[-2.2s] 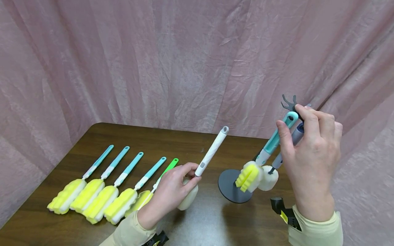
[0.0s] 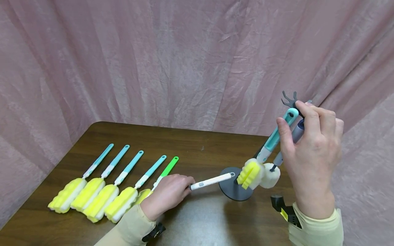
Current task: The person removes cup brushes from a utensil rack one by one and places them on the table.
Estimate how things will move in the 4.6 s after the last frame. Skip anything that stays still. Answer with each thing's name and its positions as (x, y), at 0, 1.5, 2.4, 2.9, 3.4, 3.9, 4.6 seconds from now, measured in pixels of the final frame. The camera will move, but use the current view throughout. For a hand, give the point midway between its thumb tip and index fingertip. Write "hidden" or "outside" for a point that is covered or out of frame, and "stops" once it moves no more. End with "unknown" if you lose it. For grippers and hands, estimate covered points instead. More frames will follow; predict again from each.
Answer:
white-handled cup brush with white sponge: (198, 185) (192, 175) (185, 179) (178, 172) (172, 167) (172, 168) (175, 180)
left hand: (189, 189) (184, 182) (179, 181) (175, 173) (170, 171) (170, 173) (172, 185)

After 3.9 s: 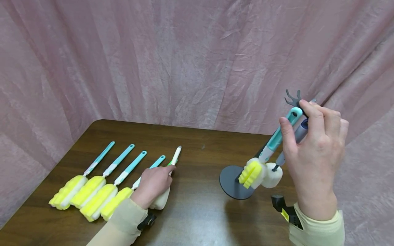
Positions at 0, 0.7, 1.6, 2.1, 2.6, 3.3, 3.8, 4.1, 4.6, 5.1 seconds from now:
white-handled cup brush with white sponge: (172, 167) (173, 181) (160, 177) (161, 179) (159, 181) stops
left hand: (170, 172) (172, 183) (164, 176) (166, 182) (162, 178) (183, 168) (216, 163) (217, 155) (241, 149) (254, 145)

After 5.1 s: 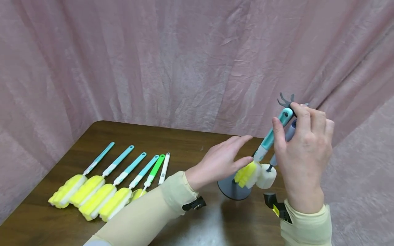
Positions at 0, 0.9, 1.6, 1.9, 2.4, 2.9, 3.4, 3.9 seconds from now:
teal-handled cup brush with yellow and white sponge: (262, 150) (262, 150) (261, 152) (259, 152) (257, 152) (250, 150) (245, 148) (240, 147)
left hand: (250, 147) (259, 155) (259, 162) (258, 161) (255, 161) (248, 158) (243, 157) (238, 157)

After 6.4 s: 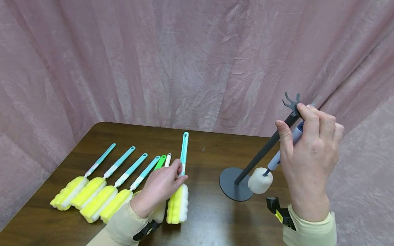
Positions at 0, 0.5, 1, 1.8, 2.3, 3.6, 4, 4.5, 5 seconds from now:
teal-handled cup brush with yellow and white sponge: (182, 171) (181, 175) (182, 176) (181, 176) (180, 178) (175, 174) (174, 179) stops
left hand: (182, 175) (181, 178) (182, 177) (179, 178) (178, 179) (179, 185) (193, 180) (217, 186) (246, 175)

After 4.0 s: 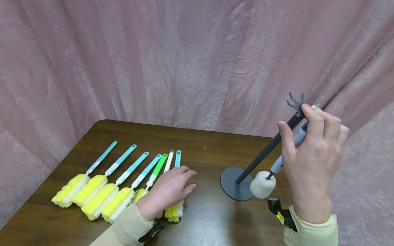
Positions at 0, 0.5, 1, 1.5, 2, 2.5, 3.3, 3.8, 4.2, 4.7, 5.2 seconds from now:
lavender-blue cup brush with white sponge: (277, 165) (277, 165) (277, 165) (277, 165) (277, 165) (280, 160) (275, 161) (267, 161) (261, 161) (257, 160) (246, 159)
left hand: (194, 179) (219, 186) (248, 176) (268, 167) (277, 164) (281, 160) (272, 168) (262, 170) (257, 169) (254, 169) (243, 167)
right hand: (290, 114) (291, 116) (292, 116) (294, 115) (293, 116) (293, 114) (306, 111) stops

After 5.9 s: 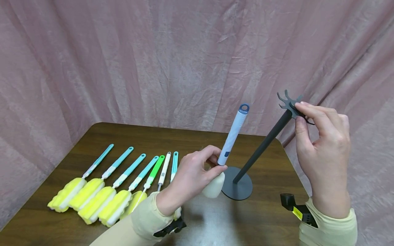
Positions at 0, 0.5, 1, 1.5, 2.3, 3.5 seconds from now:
lavender-blue cup brush with white sponge: (225, 154) (208, 153) (198, 156) (196, 159) (195, 168) (190, 181)
left hand: (223, 164) (208, 163) (199, 162) (196, 162) (197, 169) (191, 186)

